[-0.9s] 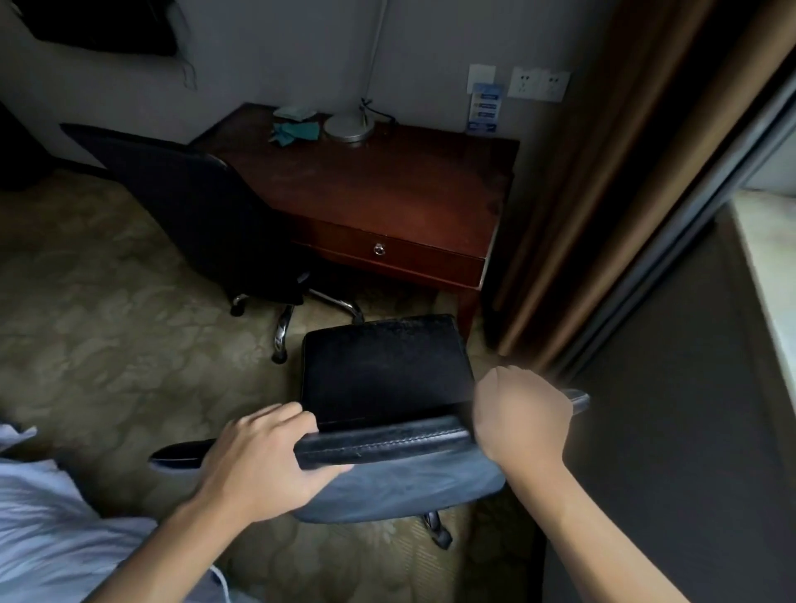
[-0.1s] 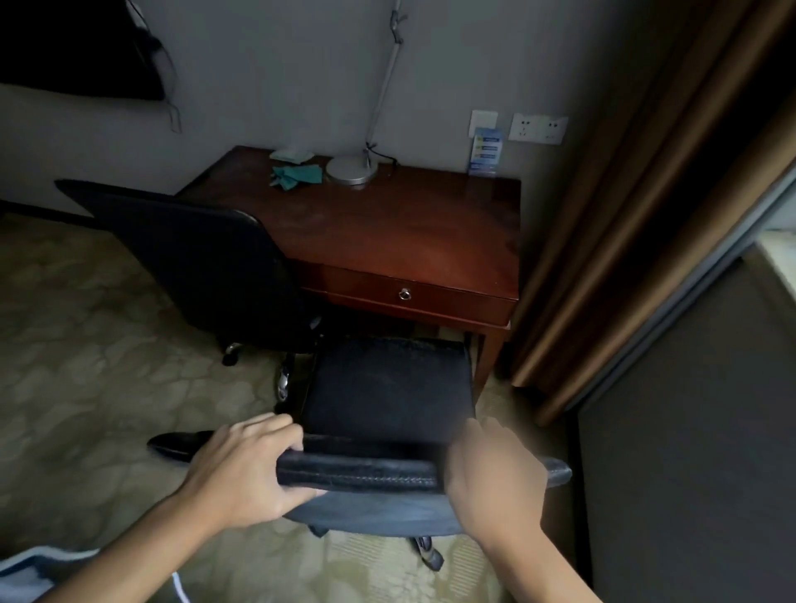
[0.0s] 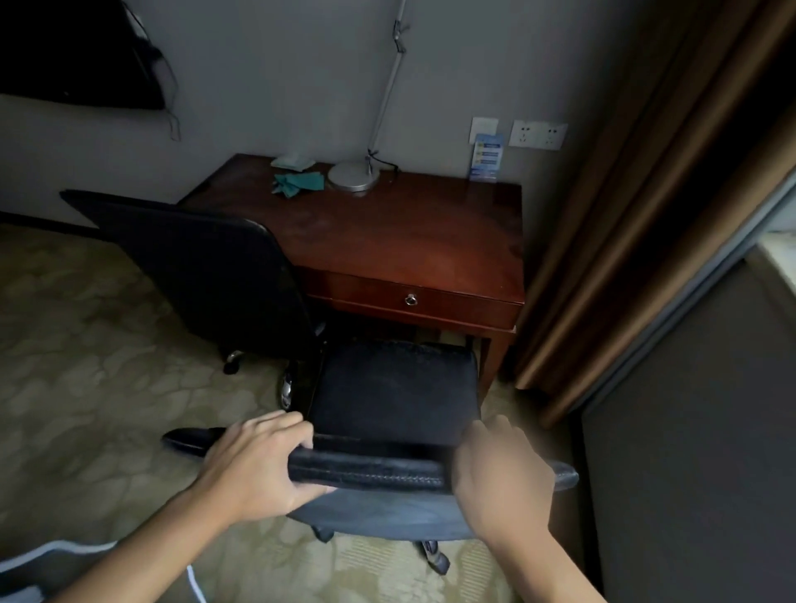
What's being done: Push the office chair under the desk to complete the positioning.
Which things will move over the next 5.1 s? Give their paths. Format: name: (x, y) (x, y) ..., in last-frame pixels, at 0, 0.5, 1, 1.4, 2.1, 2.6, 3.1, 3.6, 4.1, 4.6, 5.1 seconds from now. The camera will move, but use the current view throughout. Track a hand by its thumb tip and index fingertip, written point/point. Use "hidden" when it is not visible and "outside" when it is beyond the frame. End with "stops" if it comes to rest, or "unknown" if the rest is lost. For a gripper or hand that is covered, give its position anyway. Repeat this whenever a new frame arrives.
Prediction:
black leather office chair: (386, 465) (344, 489) (352, 465) (348, 415) (375, 315) (379, 338) (316, 372) (322, 336) (354, 298) (386, 270) (394, 268)
left hand: (332, 491)/(298, 465) (297, 525)/(265, 490) (309, 488)/(278, 463) (311, 425)/(284, 406) (360, 293)/(338, 279) (364, 326)/(339, 308) (296, 364)/(279, 341) (314, 315)/(293, 290) (354, 277)/(331, 258) (387, 242)/(367, 229) (396, 242)/(374, 229)
right hand: (465, 443)/(468, 457) (440, 501)/(446, 533) (446, 467)/(455, 499) (442, 403)/(445, 430) (459, 260)/(465, 282) (472, 298)/(478, 320) (414, 365)/(412, 388) (430, 311)/(422, 330) (463, 258)/(464, 283) (486, 228)/(486, 249) (495, 224)/(494, 244)

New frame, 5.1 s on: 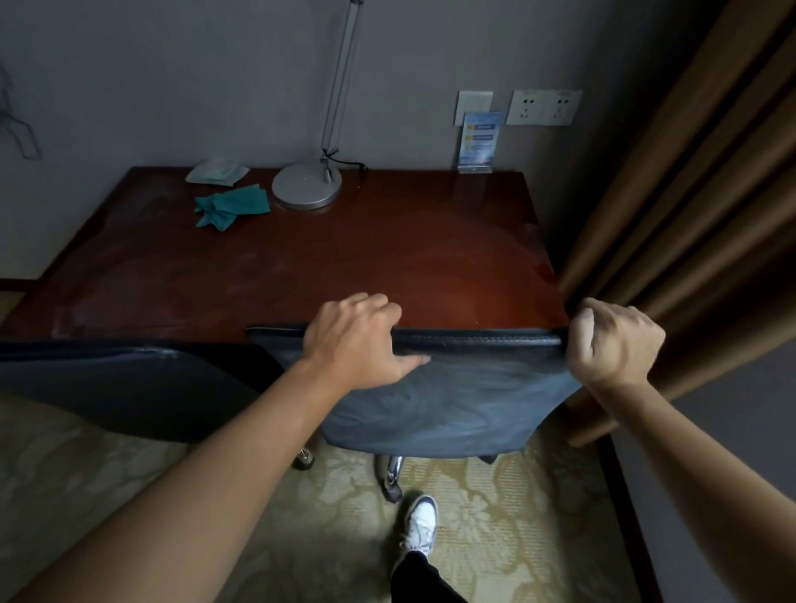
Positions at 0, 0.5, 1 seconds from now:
black leather office chair: (435, 398) (474, 407) (503, 438)
left hand: (432, 355)/(386, 331) (435, 375)/(390, 349) (456, 383)/(432, 351)
right hand: (593, 307)/(593, 339) (590, 319)/(594, 347) (590, 343)/(598, 362)

